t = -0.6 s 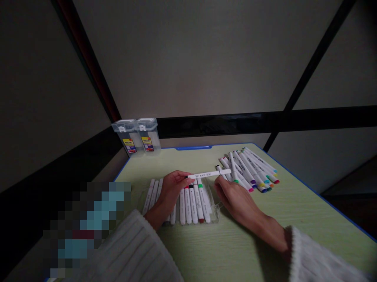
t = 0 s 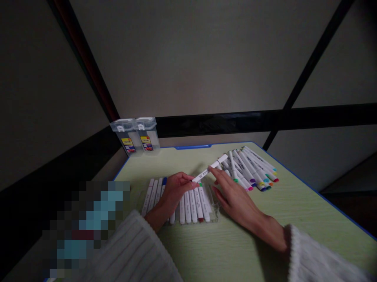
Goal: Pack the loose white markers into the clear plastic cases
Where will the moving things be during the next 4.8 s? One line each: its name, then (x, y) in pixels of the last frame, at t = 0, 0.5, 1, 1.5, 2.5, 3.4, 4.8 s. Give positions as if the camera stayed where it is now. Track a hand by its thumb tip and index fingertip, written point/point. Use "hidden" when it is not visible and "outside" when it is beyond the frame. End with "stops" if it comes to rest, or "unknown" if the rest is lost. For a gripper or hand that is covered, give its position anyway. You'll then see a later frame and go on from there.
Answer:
white marker with black end: (209, 170) (207, 174) (206, 180) (205, 189) (208, 197) stops
left hand: (200, 184)/(195, 181) (208, 199)/(206, 182) (208, 199)/(204, 183) (209, 198)/(203, 190) (206, 201)/(205, 195) (197, 194)/(208, 192) (203, 213)/(207, 193)
right hand: (216, 188)/(208, 169) (215, 190)/(203, 172) (212, 194)/(198, 184) (216, 198)/(203, 200) (215, 202)/(203, 204) (219, 200)/(208, 207) (228, 202)/(207, 203)

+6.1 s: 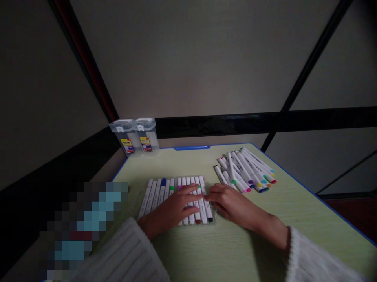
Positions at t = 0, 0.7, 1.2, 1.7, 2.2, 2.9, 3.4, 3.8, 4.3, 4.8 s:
clear plastic marker tray: (177, 201) (177, 201) (180, 204) (187, 213) stops
left hand: (199, 211)/(205, 198) (170, 188)/(174, 179) (172, 195)/(174, 183) (179, 204)/(180, 191) (175, 193)/(181, 192) (175, 193)/(181, 191) (174, 193)/(180, 191) (176, 196)/(183, 193) stops
right hand: (213, 203)/(205, 205) (215, 204)/(207, 209) (225, 203)/(209, 208) (231, 206)/(221, 216) (232, 208)/(228, 221) (229, 208)/(226, 221) (227, 195)/(214, 199) (223, 194)/(208, 193) (221, 196)/(205, 190) (220, 197)/(206, 190)

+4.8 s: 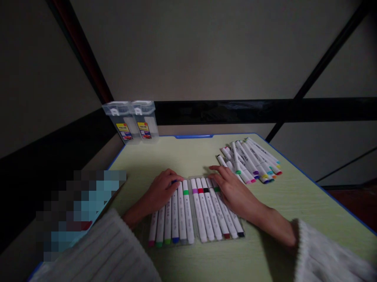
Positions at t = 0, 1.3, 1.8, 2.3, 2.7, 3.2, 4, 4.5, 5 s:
white marker with brown end: (217, 208) (227, 249) (242, 190) (222, 178) stops
right hand: (223, 187)/(208, 179) (230, 248)/(220, 245) (226, 184)/(227, 189) (232, 194)/(210, 177) (232, 195)/(209, 177) (235, 196)/(209, 177) (233, 195)/(209, 177) stops

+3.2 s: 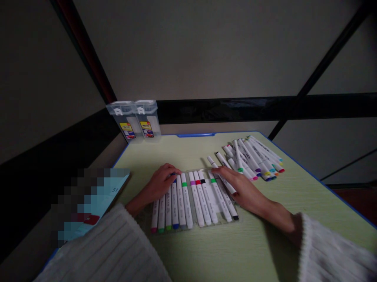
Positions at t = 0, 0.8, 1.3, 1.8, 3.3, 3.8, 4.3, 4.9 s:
white marker with green band: (187, 201) (187, 201) (187, 201) (187, 201) (187, 201) (187, 199) (186, 193) (210, 192)
left hand: (175, 175)/(182, 176) (176, 178)/(181, 176) (175, 178)/(182, 177) (176, 178)/(181, 178) (191, 190)/(183, 176) (188, 184)/(183, 173) (189, 171)/(180, 166) (206, 173)/(196, 168)

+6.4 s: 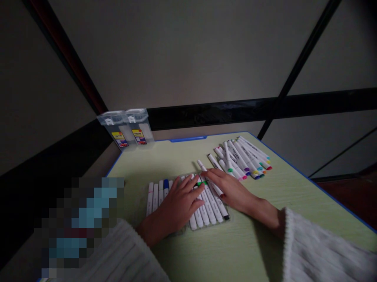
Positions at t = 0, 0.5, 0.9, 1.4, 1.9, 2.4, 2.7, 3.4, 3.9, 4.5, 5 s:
white marker with brown end: (211, 179) (208, 189) (201, 202) (192, 205) (189, 208) (186, 209) (187, 213) (184, 209) (180, 208) stops
white marker with green band: (207, 201) (195, 185) stops
left hand: (202, 202)/(208, 188) (181, 184)/(187, 178) (177, 182)/(183, 177) (180, 183)/(188, 179) (185, 188)/(190, 182) (182, 187)/(188, 184) (182, 186)/(185, 186) (177, 184)/(183, 184) (176, 183)/(180, 182) (174, 185)/(179, 182) (174, 186)/(180, 183)
right hand: (224, 192)/(201, 178) (215, 199)/(194, 185) (206, 196)/(192, 190) (204, 205)/(191, 204) (202, 207)/(185, 201) (197, 227)/(183, 204) (195, 235)/(180, 205) (199, 248)/(181, 226) (197, 245)/(178, 219) unknown

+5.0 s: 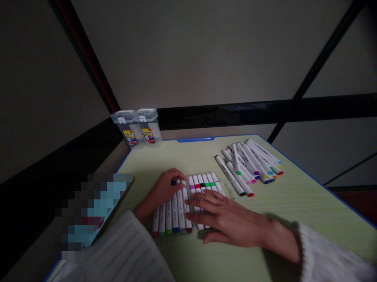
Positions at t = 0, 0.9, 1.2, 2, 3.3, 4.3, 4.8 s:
left hand: (181, 185)/(187, 182) (182, 185)/(187, 182) (182, 186)/(186, 182) (182, 186)/(186, 182) (173, 175)/(180, 177) (170, 177)/(176, 182) (174, 178)/(176, 186)
right hand: (204, 246)/(185, 218) (206, 248)/(187, 229) (207, 253)/(188, 229) (224, 179)/(214, 176) (221, 176)/(214, 175) (214, 182)/(215, 178) (214, 184)/(215, 179)

